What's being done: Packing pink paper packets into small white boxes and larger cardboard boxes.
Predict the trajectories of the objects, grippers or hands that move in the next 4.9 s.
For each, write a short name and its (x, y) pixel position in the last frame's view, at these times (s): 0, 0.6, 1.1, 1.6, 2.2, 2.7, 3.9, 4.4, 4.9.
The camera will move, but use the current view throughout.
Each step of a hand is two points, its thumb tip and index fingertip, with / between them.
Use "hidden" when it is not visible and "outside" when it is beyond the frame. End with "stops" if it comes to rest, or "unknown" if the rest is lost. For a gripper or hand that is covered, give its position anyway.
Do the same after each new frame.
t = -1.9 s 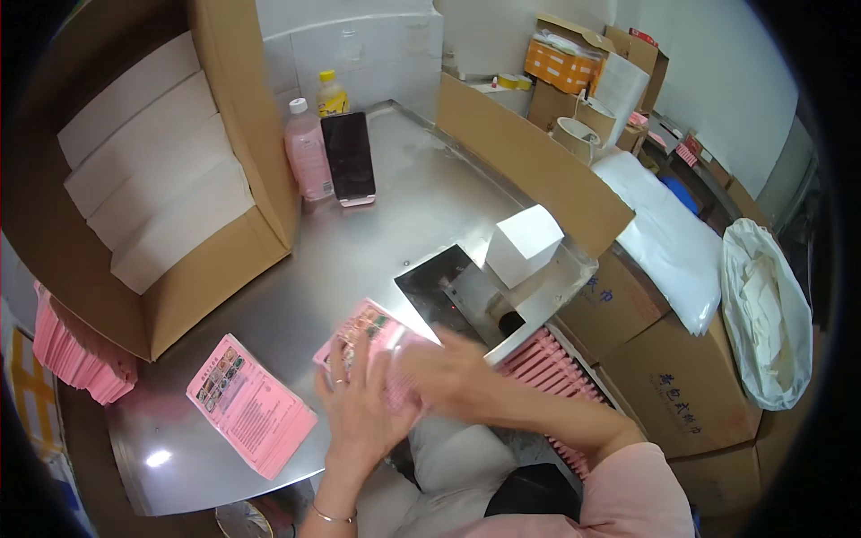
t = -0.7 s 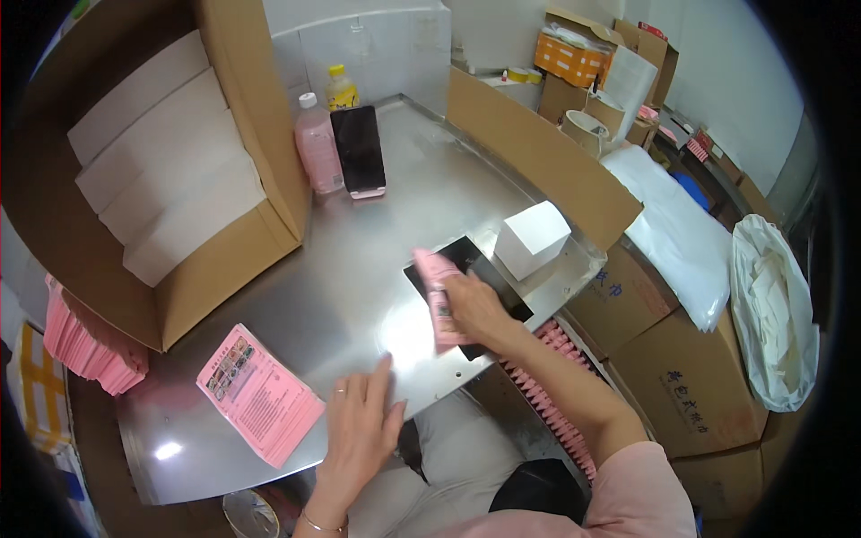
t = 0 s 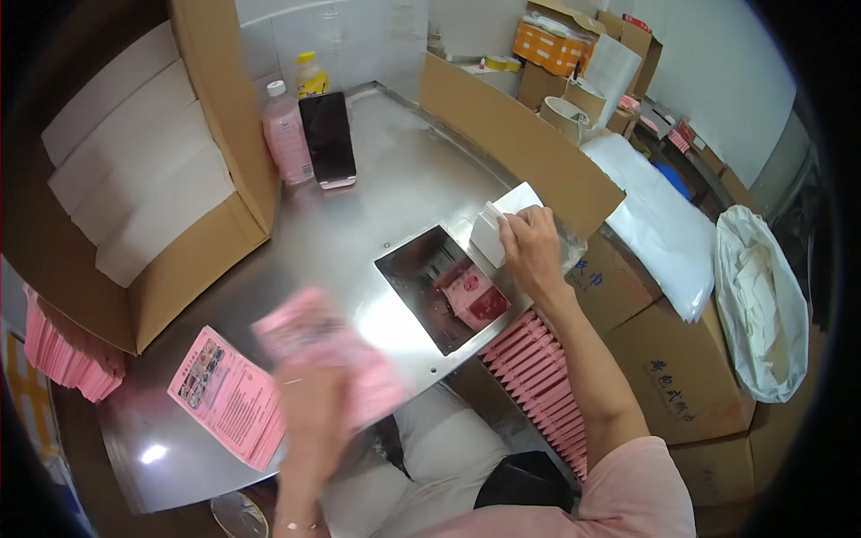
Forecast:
pink printed packet: (327, 356) (377, 334) (374, 326) (399, 355) (429, 299) (466, 289) hidden hidden hidden
pink printed packet: (229, 397) (229, 397) (229, 397) (229, 397) (229, 397) (287, 359) (384, 334) (386, 312) (468, 289)
pink printed packet: hidden hidden hidden hidden hidden (225, 401) (225, 401) (225, 401) (206, 387)
folded white tissues: (500, 219) (385, 365) (371, 338) hidden hidden hidden hidden hidden hidden
folded white tissues: hidden (516, 214) (504, 211) (432, 269) hidden hidden hidden hidden hidden
left hand: (326, 393)/(327, 383) (393, 383)/(365, 336) (393, 362)/(363, 332) (403, 388)/(382, 346) (320, 417)/(317, 389) (303, 394)/(295, 371) (399, 370)/(374, 342) (407, 385)/(396, 330) (255, 408)/(237, 377)
right hand: (501, 223)/(504, 220) (401, 391)/(385, 379) (498, 230)/(503, 216) (459, 311)/(444, 285) (447, 299)/(445, 289) (503, 233)/(500, 215) (502, 237)/(499, 225) (396, 338)/(390, 320) (487, 248)/(490, 236)

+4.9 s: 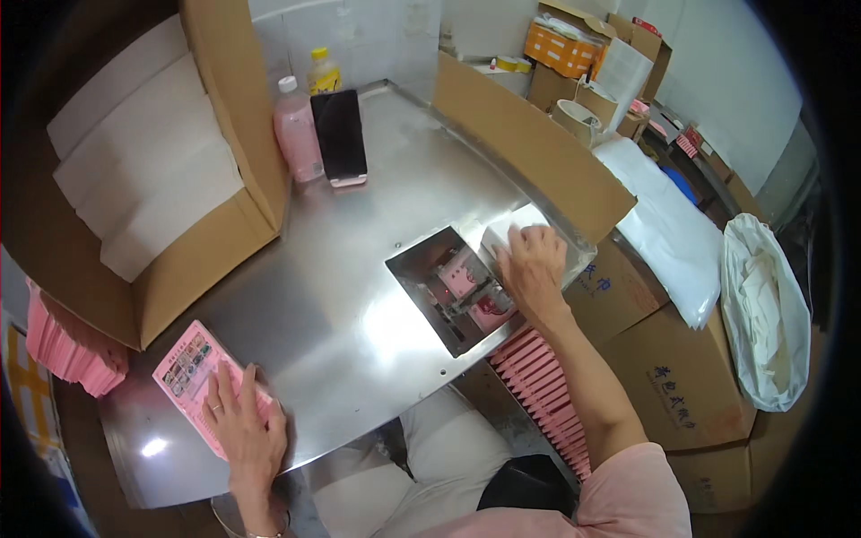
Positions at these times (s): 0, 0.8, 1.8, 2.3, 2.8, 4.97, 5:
pink printed packet: (213, 387) (384, 342) (398, 339) (405, 349) (439, 290) hidden hidden
pink printed packet: hidden (212, 395) (212, 395) (212, 395) (212, 395) (349, 345) (349, 345)
folded white tissues: (513, 229) (387, 383) hidden hidden hidden hidden hidden
folded white tissues: hidden (518, 232) (508, 231) (421, 306) hidden hidden hidden
left hand: (259, 408)/(242, 377) (406, 398)/(373, 348) (406, 369)/(379, 348) (401, 390)/(387, 347) (354, 414)/(355, 382) (379, 373)/(340, 346) (378, 373)/(340, 346)
right hand: (494, 251)/(497, 240) (410, 394)/(386, 379) (500, 252)/(501, 242) (451, 336)/(436, 316) (437, 296)/(436, 292) (503, 255)/(501, 252) (501, 256)/(501, 252)

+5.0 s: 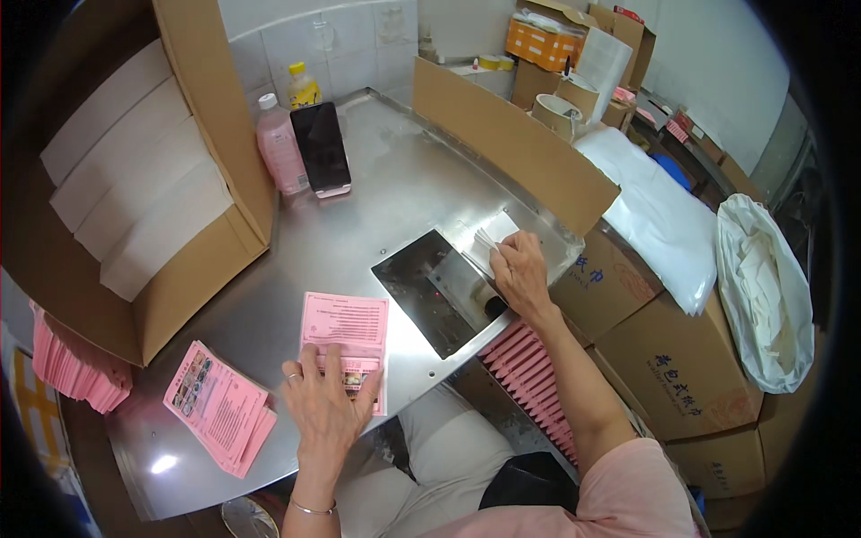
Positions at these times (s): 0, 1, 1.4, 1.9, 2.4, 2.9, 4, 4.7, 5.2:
pink printed packet: (343, 350) (338, 350) (337, 350) (369, 353) (370, 316) (463, 286) hidden hidden hidden
long stack of white tissues: (165, 231) (165, 231) (165, 231) (165, 231) (165, 231) (165, 231) (163, 231) (166, 231) (139, 304)
folded white tissues: (492, 235) (484, 251) (485, 252) (510, 207) hidden hidden hidden hidden hidden
left hand: (372, 376)/(334, 351) (368, 369)/(328, 356) (367, 369)/(327, 354) (363, 381)/(351, 356) (377, 388)/(355, 340) (283, 418)/(243, 404) (147, 265)/(109, 273) (148, 270)/(113, 263) (122, 365)/(59, 347)
right hand: (492, 254)/(493, 250) (476, 279)/(483, 255) (479, 283)/(480, 259) (511, 239)/(505, 209) (367, 326)/(364, 305) (505, 247)/(510, 241) (213, 214)/(235, 168) (208, 217)/(213, 173) (231, 273)/(236, 196)

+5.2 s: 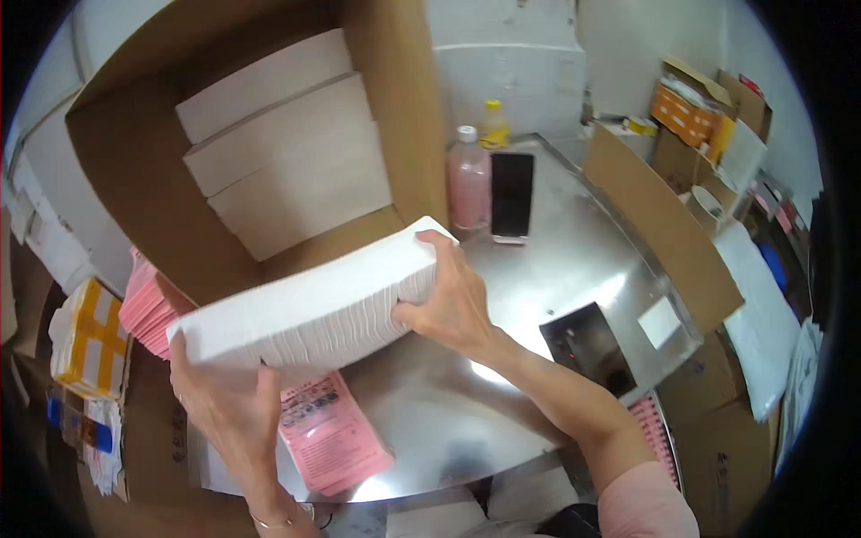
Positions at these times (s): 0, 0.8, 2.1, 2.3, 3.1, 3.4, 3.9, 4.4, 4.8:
long stack of white tissues: (312, 309) (475, 305) (445, 322) (449, 308) (599, 259) (628, 267) (632, 260) stops
thin stack of white tissues: (659, 321) (659, 321) (659, 321) (659, 321) (659, 321) (659, 321) (665, 342) (717, 302) (667, 278)
left hand: (264, 360)/(185, 322) (405, 325)/(374, 290) (404, 320)/(361, 298) (462, 315)/(382, 295) (525, 249)/(521, 253) (558, 222)/(547, 228) (568, 278)/(558, 266) (317, 433)/(293, 408) (322, 432)/(313, 413)
right hand: (411, 298)/(437, 225) (543, 318)/(559, 276) (569, 308)/(557, 268) (464, 350)/(475, 298) (664, 265)/(654, 258) (686, 318)/(672, 302) (636, 365)/(654, 347) (696, 315)/(702, 299) (650, 303)/(654, 284)

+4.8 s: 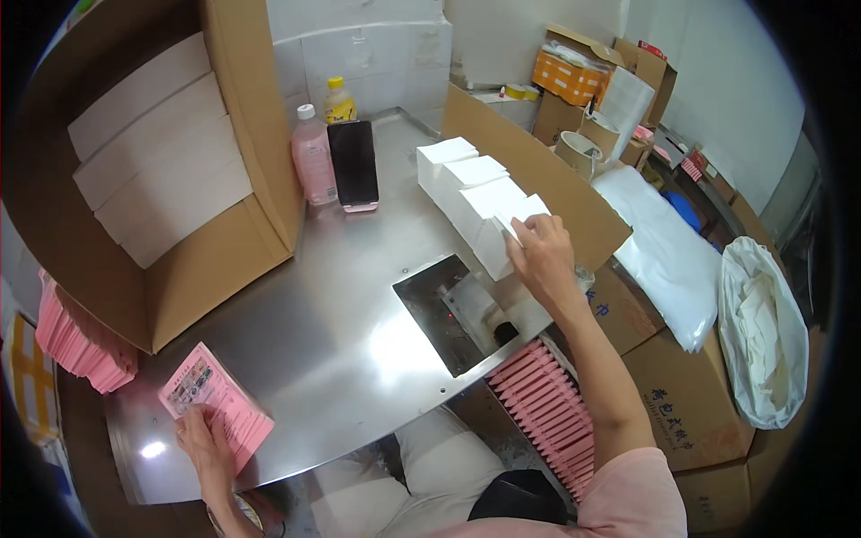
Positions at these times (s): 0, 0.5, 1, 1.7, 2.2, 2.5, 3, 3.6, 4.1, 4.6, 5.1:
pink printed packet: (215, 406) (347, 375) (386, 371) (350, 354) (378, 347) (376, 346) (375, 347) (396, 357) (410, 325) (478, 315) hidden
pink printed packet: hidden (215, 406) (215, 406) (215, 406) (215, 406) (215, 406) (215, 406) (215, 406) (215, 406) (217, 404) (352, 367)
thin stack of white tissues: (522, 214) (526, 216) (408, 330) (367, 350) (377, 353) (376, 360) hidden hidden hidden hidden hidden
left hand: (215, 424)/(202, 406) (359, 398)/(354, 397) (394, 403)/(386, 380) (391, 395)/(341, 345) (381, 395)/(334, 349) (376, 384)/(351, 340) (384, 384)/(356, 347) (403, 388)/(385, 357) (394, 412)/(383, 354) (209, 423)/(201, 416) (375, 392)/(362, 387)
right hand: (514, 245)/(513, 225) (516, 233)/(519, 232) (446, 356)/(430, 335) (379, 367)/(367, 352) (408, 351)/(377, 341) (406, 363)/(376, 351) (465, 288)/(462, 263) (513, 254)/(505, 232) (409, 330)/(406, 313) (502, 245)/(507, 233) (511, 244)/(512, 233)

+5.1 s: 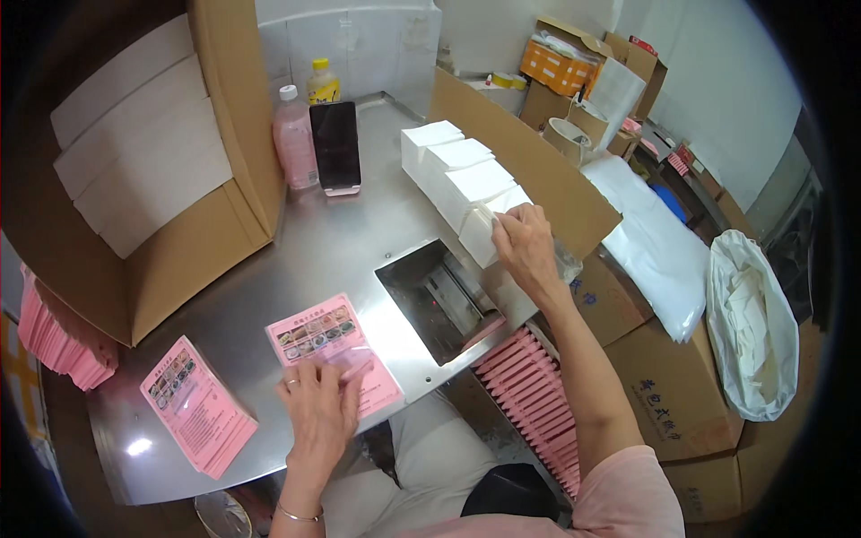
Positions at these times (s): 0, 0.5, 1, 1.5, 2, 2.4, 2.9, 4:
pink printed packet: (332, 358) (371, 341) (347, 354) (367, 352) (380, 352) (368, 322) (458, 298) hidden
pink printed packet: (196, 405) (196, 405) (196, 405) (196, 405) (196, 405) (196, 405) (193, 403) (355, 348)
folded white tissues: (499, 207) (358, 358) hidden hidden hidden hidden hidden hidden
left hand: (356, 384)/(343, 378) (389, 392)/(354, 335) (374, 375)/(341, 350) (392, 376)/(362, 362) (384, 379)/(368, 358) (384, 389)/(371, 336) (193, 422)/(185, 409) (368, 394)/(344, 353)
right hand: (497, 230)/(498, 218) (375, 371)/(364, 347) (486, 235)/(491, 223) (493, 234)/(493, 224) (496, 244)/(489, 216) (372, 345)/(368, 328) (480, 243)/(484, 227) (443, 301)/(441, 273)

